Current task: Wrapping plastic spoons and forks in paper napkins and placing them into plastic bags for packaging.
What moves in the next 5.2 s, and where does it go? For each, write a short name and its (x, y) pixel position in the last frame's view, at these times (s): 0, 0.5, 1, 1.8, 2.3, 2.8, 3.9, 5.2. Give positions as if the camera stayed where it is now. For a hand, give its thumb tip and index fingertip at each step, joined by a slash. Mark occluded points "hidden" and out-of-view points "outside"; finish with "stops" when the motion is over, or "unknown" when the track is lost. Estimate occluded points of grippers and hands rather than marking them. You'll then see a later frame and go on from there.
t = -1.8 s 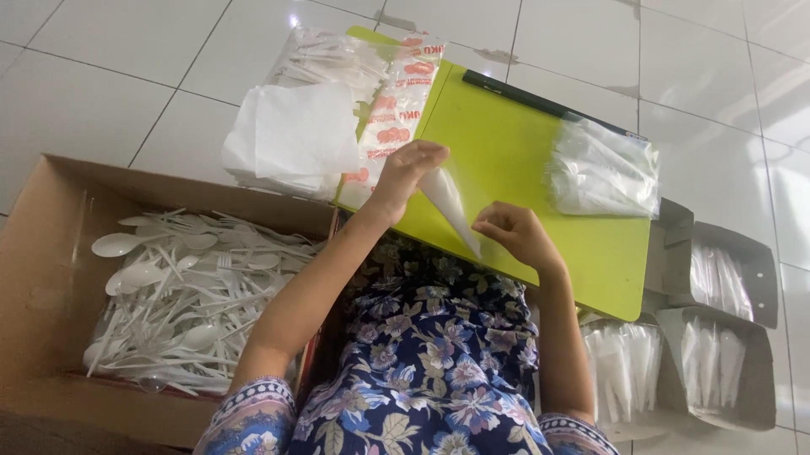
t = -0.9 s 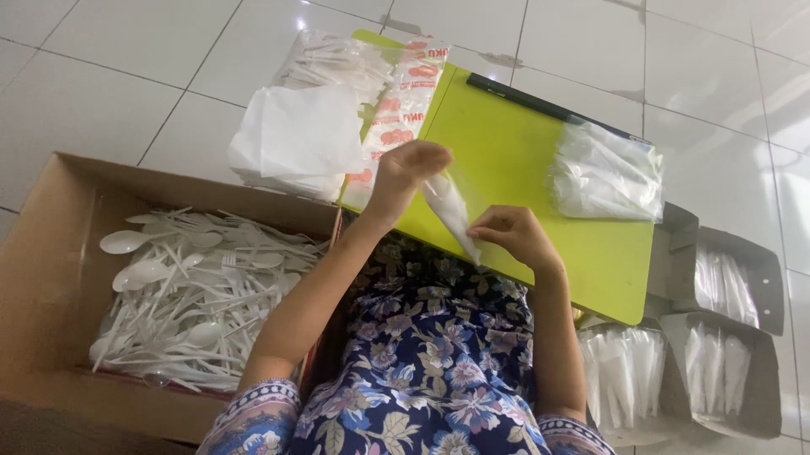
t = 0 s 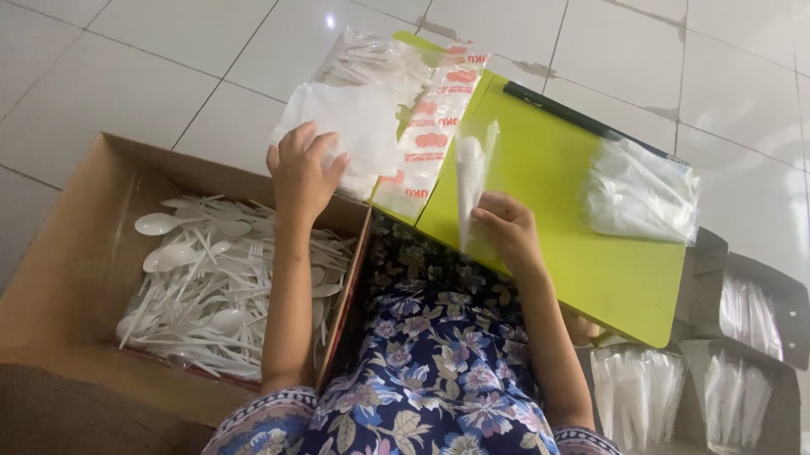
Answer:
napkin-wrapped cutlery in clear plastic sleeve: (470, 183) (569, 261) (625, 218) (605, 225) stops
left hand: (346, 157)/(335, 138) (436, 166)/(439, 148) (603, 215)/(597, 203) (362, 160)/(381, 152) (71, 264)/(72, 260) (207, 212)/(161, 202) (173, 235)/(167, 225) (197, 206)/(177, 184)
right hand: (472, 212)/(477, 204) (601, 271)/(593, 264) (653, 225)/(653, 220) (714, 146)/(791, 103) (150, 253)/(144, 222) (214, 202)/(208, 201) (228, 201)/(232, 208) (222, 198)/(234, 205)

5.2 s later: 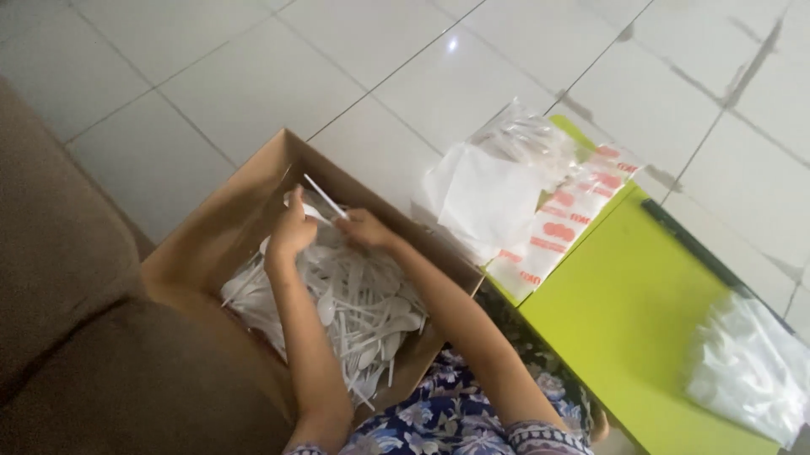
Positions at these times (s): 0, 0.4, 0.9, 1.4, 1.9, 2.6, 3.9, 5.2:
white plastic spoon: (304, 209) (311, 206) (266, 201) (299, 211) (340, 211) (456, 120) (473, 258) (517, 232)
white plastic fork: (328, 200) (324, 200) (307, 212) (326, 222) (330, 219) (460, 114) (475, 261) (519, 233)
white paper napkin: (487, 200) (487, 200) (487, 200) (487, 200) (487, 200) (487, 200) (487, 200) (478, 182)
left hand: (312, 219)/(302, 191) (313, 209)/(263, 166) (249, 186)/(265, 186) (305, 218)/(300, 214) (331, 210)/(333, 197) (558, 332)/(554, 302) (474, 214)/(477, 208) (484, 220)/(476, 210)
right hand: (335, 219)/(343, 230) (329, 228)/(338, 238) (337, 232)/(328, 210) (338, 202)/(339, 194) (332, 199)/(331, 196) (459, 111)/(469, 104) (489, 284)/(483, 260) (521, 267)/(516, 260)

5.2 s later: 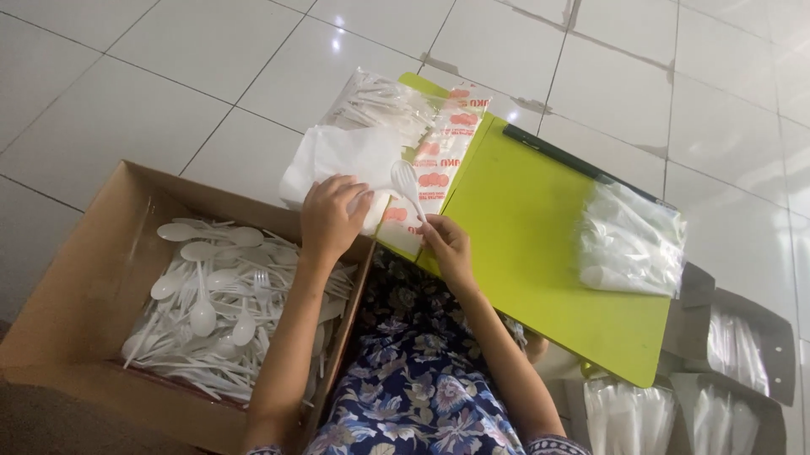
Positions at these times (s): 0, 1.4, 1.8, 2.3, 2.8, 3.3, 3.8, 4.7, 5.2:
white plastic spoon: (411, 196) (677, 200) (709, 230) (599, 201) (502, 211) (500, 237) (505, 238) (500, 235) (495, 238)
white plastic fork: (413, 196) (674, 202) (706, 232) (599, 203) (504, 212) (502, 238) (507, 239) (503, 235) (497, 238)
white paper napkin: (354, 162) (501, 213) (513, 217) (515, 220) (508, 210) stops
left hand: (373, 195)/(365, 189) (487, 199)/(489, 199) (485, 187)/(484, 170) (489, 241)/(493, 225) (486, 228)/(482, 224) (482, 227)/(496, 228) (484, 233)/(495, 232) (478, 230)/(484, 228) (477, 234)/(479, 231)
right hand: (425, 227)/(420, 222) (622, 232)/(627, 226) (666, 256)/(664, 246) (595, 237)/(601, 228) (520, 237)/(522, 230) (513, 249)/(514, 244) (532, 253)/(527, 245) (551, 257)/(548, 237) (501, 258)/(527, 245)

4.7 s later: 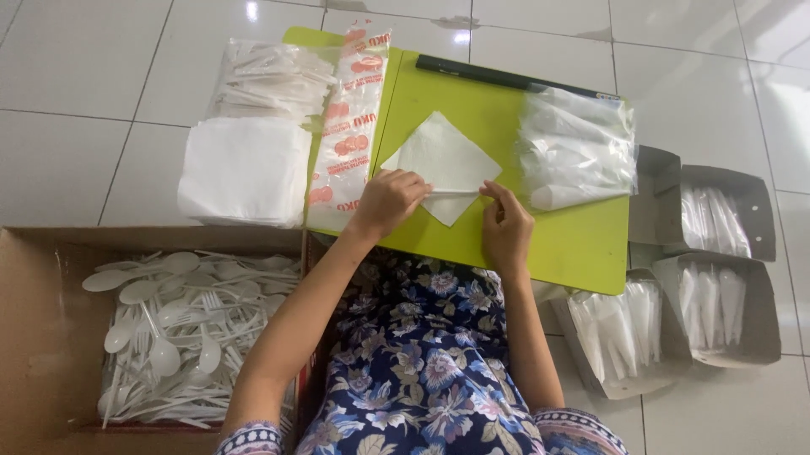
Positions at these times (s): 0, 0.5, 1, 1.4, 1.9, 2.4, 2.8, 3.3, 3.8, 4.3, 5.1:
left hand: (423, 192)/(428, 188) (424, 196)/(426, 192) (425, 196)/(426, 193) (424, 195)/(426, 192) (421, 195)/(426, 192) (421, 194)/(427, 191) (418, 197)/(427, 191) (423, 189)/(429, 181) (424, 186)/(428, 182) (416, 198)/(423, 184) (412, 187)/(411, 183)
right hand: (493, 203)/(485, 184) (447, 216)/(471, 196) (451, 214)/(460, 200) (445, 220)/(452, 214) (446, 224)/(452, 218) (448, 219)/(451, 216) (456, 202)/(450, 200) (453, 170)/(446, 147) (439, 188)/(434, 183) (434, 204)/(432, 190) (448, 203)/(440, 197)

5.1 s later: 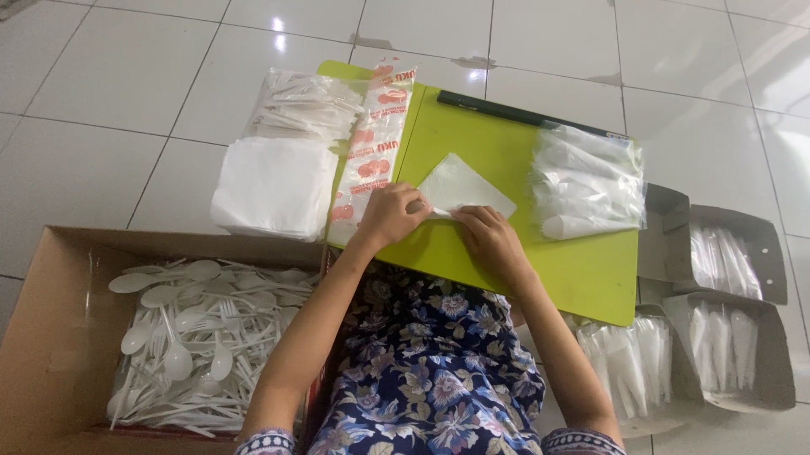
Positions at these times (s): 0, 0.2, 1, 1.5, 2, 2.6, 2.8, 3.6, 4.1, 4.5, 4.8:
white paper napkin: (461, 190) (462, 190) (458, 191) (456, 191) (455, 196) (455, 198) (454, 198) (449, 200) stops
left hand: (426, 209)/(425, 205) (426, 199)/(427, 187) (421, 204)/(426, 198) (415, 210)/(419, 196) (415, 197)/(413, 188) (415, 201)/(425, 184) (413, 199)/(421, 183) (412, 207)/(416, 188) (417, 198)/(410, 192) (419, 207)/(420, 187) (414, 206)/(416, 187)
right hand: (461, 225)/(453, 219) (460, 225)/(455, 217) (469, 221)/(458, 202) (471, 218)/(465, 209) (485, 217)/(477, 211) (488, 215)/(481, 210) (487, 215)/(482, 210) (492, 215)/(483, 207) (493, 217)/(484, 204) stops

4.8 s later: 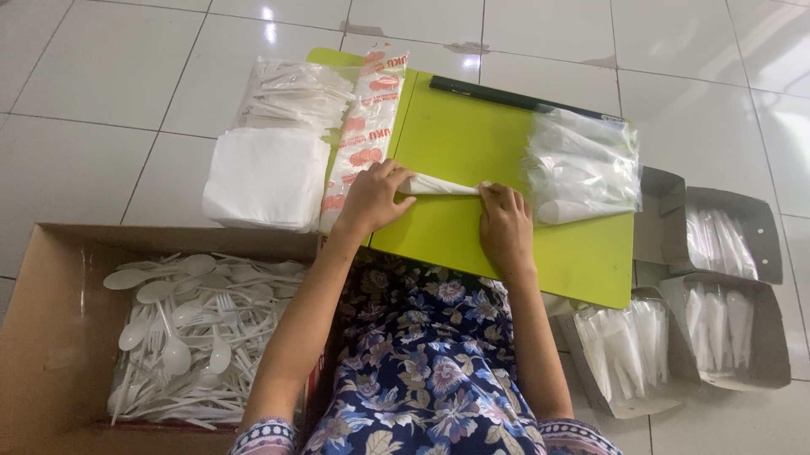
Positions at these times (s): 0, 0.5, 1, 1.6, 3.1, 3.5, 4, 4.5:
white paper napkin: (440, 186) (440, 191) (435, 191) (438, 185) (462, 174) (460, 170) stops
left hand: (409, 196)/(411, 177) (408, 191)/(408, 180) (413, 184)/(407, 182) (416, 169)/(415, 166) (352, 236)/(358, 220) (343, 225)/(350, 216) (347, 235)/(349, 237) (342, 232)/(346, 237)
right hand: (486, 206)/(480, 188) (485, 207)/(478, 189) (482, 204)/(476, 191) (478, 205)/(476, 199) (433, 222)/(439, 217) stops

